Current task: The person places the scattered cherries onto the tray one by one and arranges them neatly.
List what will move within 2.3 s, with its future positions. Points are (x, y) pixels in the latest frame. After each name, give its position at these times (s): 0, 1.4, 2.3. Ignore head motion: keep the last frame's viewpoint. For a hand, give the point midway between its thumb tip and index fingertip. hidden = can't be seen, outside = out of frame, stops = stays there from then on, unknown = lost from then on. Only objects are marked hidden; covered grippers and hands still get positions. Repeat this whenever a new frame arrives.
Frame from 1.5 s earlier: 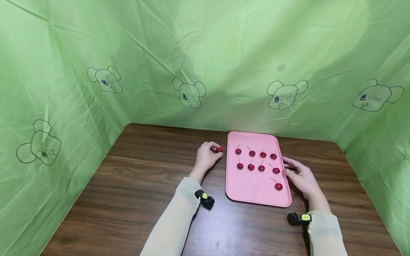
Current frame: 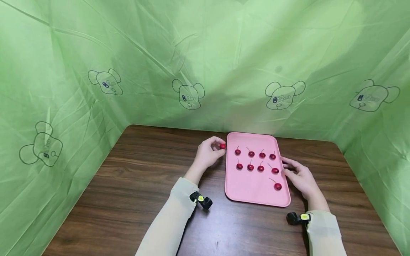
red cherry: (222, 146) (261, 178) (262, 183)
left hand: (224, 148) (262, 181) (264, 187)

